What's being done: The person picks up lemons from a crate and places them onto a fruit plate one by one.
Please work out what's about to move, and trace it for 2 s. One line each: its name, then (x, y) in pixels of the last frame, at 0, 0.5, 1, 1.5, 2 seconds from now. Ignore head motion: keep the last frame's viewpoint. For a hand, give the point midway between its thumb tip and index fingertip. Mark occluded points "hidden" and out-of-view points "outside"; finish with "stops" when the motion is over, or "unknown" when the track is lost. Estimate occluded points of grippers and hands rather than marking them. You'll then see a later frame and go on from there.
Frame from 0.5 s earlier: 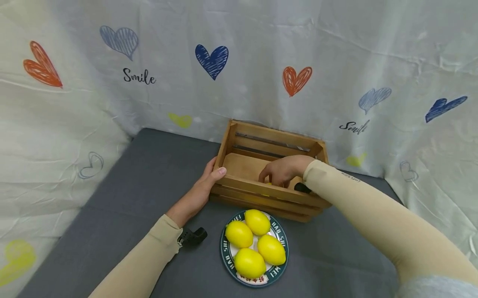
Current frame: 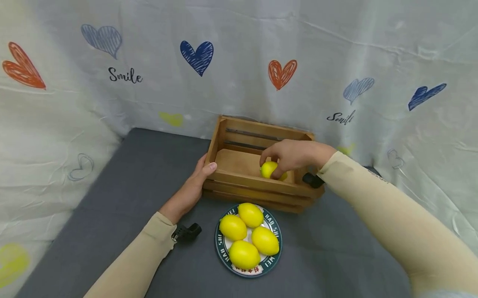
yellow lemon: (272, 171) (289, 169) (293, 192) (283, 214) (275, 220)
right hand: (265, 174) (281, 173) (284, 197) (275, 217) (268, 222)

